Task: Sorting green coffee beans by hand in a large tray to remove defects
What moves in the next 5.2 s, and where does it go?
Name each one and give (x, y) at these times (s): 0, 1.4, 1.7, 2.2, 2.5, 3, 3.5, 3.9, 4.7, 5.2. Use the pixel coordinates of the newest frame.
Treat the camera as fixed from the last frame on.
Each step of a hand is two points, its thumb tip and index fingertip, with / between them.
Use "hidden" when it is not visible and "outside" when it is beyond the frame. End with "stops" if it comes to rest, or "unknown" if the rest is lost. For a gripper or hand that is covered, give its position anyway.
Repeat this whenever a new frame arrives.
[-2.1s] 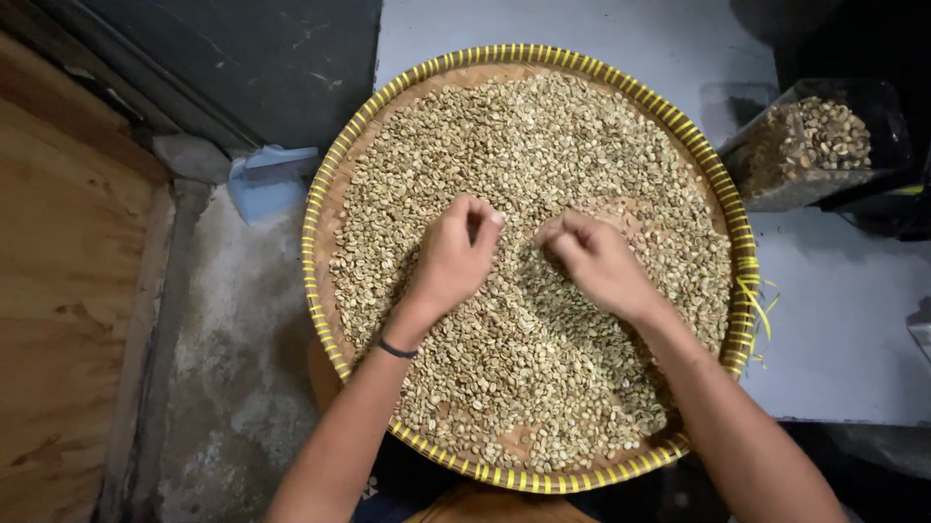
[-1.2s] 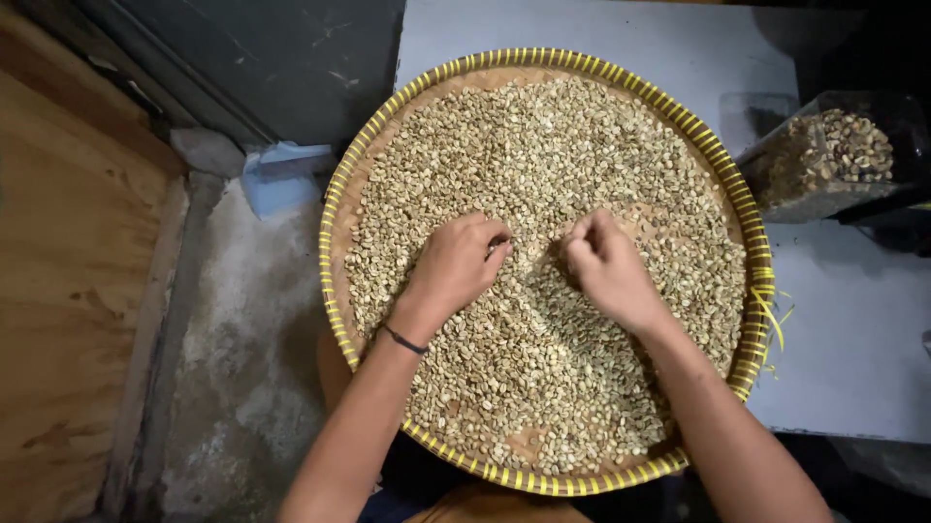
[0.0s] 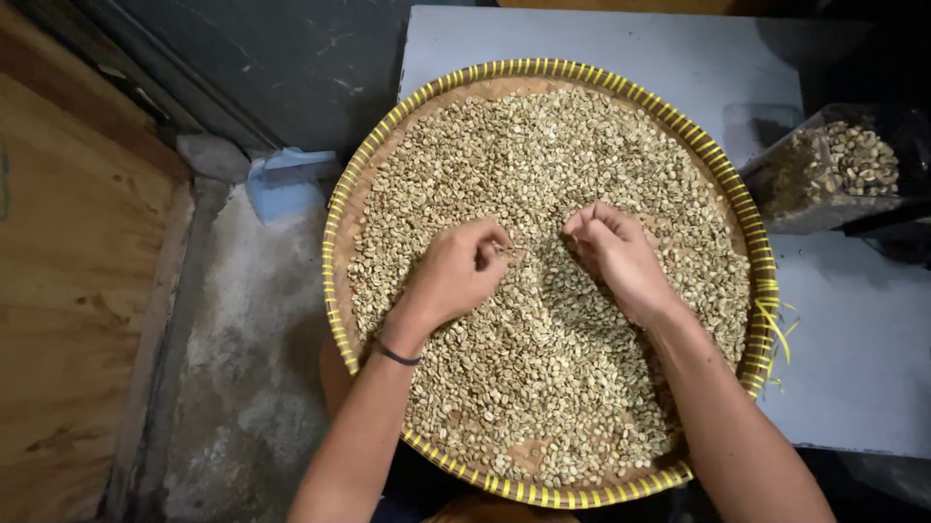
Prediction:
left hand: (497, 262)/(509, 253) (529, 318)/(526, 315) (535, 306)/(527, 311) (511, 246)/(522, 239) (530, 273)/(535, 266) (510, 235)/(515, 244) (496, 268)/(503, 262) (490, 266)/(493, 279) (453, 258)/(464, 253) (479, 282)/(475, 283)
right hand: (579, 225)/(570, 227) (559, 314)/(554, 308) (568, 305)/(569, 300) (554, 245)/(548, 229) (562, 241)/(565, 245) (549, 270)/(547, 257) (564, 250)/(562, 259) (534, 284)/(520, 284) (489, 293)/(488, 284) (548, 270)/(547, 259)

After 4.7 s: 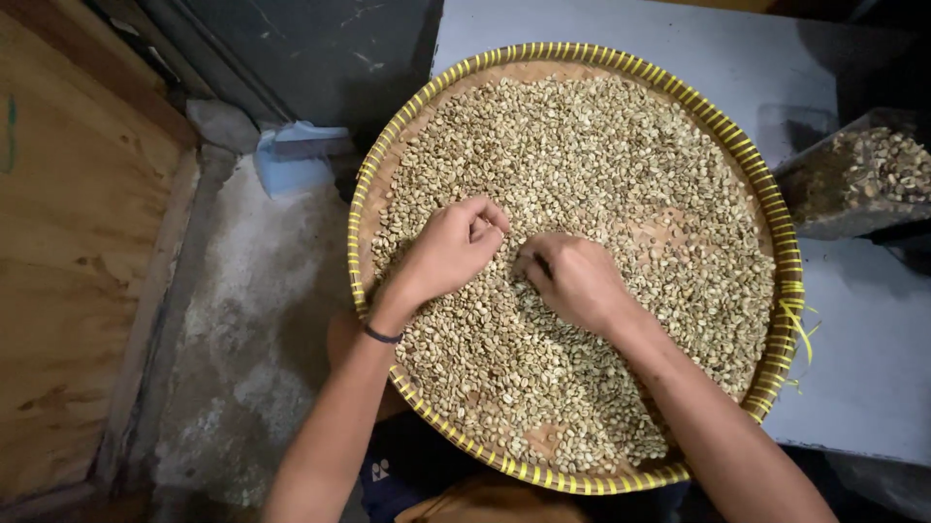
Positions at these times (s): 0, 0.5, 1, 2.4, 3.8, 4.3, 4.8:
left hand: (493, 237)/(503, 233) (511, 265)/(506, 266) (515, 266)/(520, 259) (516, 263)/(523, 258) (555, 281)/(569, 282) (562, 270)/(563, 274) (560, 278)/(561, 283)
right hand: (521, 277)/(520, 268) (584, 257)/(584, 246) (549, 269)/(550, 268) (568, 261)/(568, 270) (607, 294)/(599, 292) (603, 305)/(588, 305) (638, 284)/(621, 293)

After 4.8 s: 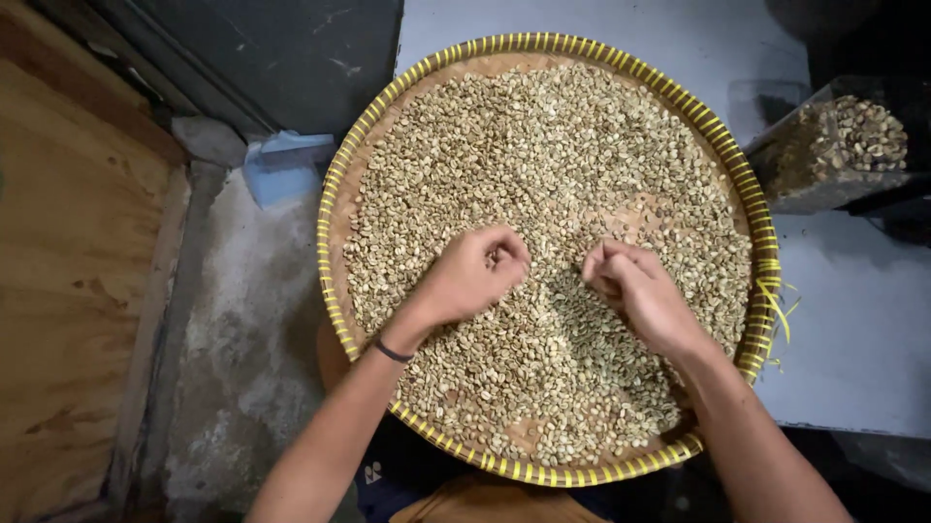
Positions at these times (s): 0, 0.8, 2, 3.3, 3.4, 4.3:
left hand: (520, 272)/(524, 277) (503, 272)/(509, 273) (486, 302)/(489, 300) (440, 254)/(460, 247) (455, 257)/(467, 251) (453, 254)/(458, 256)
right hand: (600, 273)/(585, 283) (589, 271)/(578, 267) (548, 273)/(531, 286) (490, 272)/(487, 267) (518, 248)/(511, 247) (533, 236)/(519, 246)

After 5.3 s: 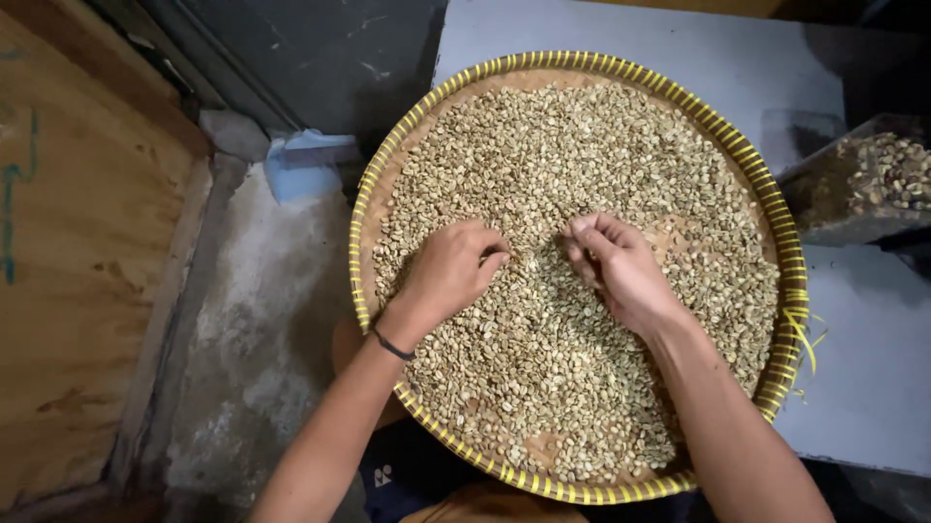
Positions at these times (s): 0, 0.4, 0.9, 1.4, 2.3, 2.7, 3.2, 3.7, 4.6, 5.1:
handful of defective coffee beans: hidden hidden hidden hidden (603, 255) (567, 268) (607, 177) hidden hidden hidden
left hand: (499, 259)/(504, 258) (501, 260)/(504, 259) (488, 266)/(494, 261) (501, 253)/(492, 262) (606, 230)/(616, 196) (546, 263)/(544, 196) (493, 387)/(469, 329) (465, 293)/(424, 244) (586, 276)/(575, 238) (506, 246)/(508, 236)
right hand: (575, 224)/(570, 232) (533, 274)/(522, 268) (562, 249)/(567, 258) (520, 259)/(512, 245) (588, 223)/(568, 225) (553, 225)/(548, 255) (632, 121)/(609, 147) (715, 148)/(705, 127) (608, 239)/(607, 199) (566, 233)/(558, 218)

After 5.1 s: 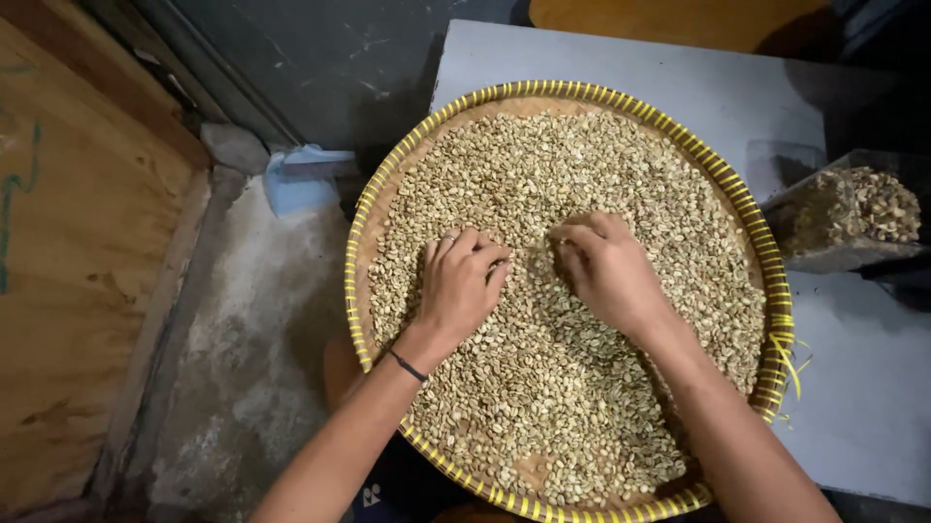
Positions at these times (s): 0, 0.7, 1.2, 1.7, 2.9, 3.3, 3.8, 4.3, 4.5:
left hand: (504, 267)/(506, 257) (503, 257)/(496, 254) (508, 289)/(513, 285) (499, 259)/(501, 270) (529, 305)/(543, 298) (538, 305)/(534, 318) (527, 255)/(542, 263) (560, 281)/(561, 281) (557, 283)/(549, 284)
right hand: (562, 256)/(555, 241) (541, 287)/(543, 281) (578, 258)/(561, 254) (528, 296)/(518, 291) (556, 303)/(554, 296) (573, 288)/(574, 290) (583, 304)/(579, 297) (629, 244)/(620, 257) (631, 231)/(630, 232)

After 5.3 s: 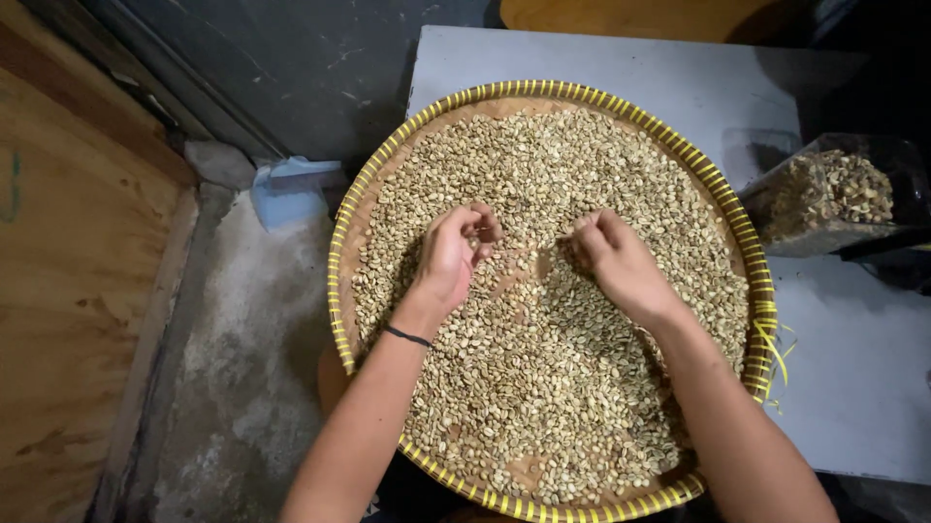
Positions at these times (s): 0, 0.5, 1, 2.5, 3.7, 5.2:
left hand: (475, 211)/(485, 212) (507, 258)/(509, 257) (456, 209)/(438, 199) (483, 190)/(487, 168) (489, 266)/(502, 250) (487, 262)/(504, 259)
right hand: (586, 230)/(578, 247) (533, 241)/(530, 236) (572, 222)/(561, 230) (560, 227)/(552, 225) (561, 252)/(550, 236) (528, 268)/(532, 264)

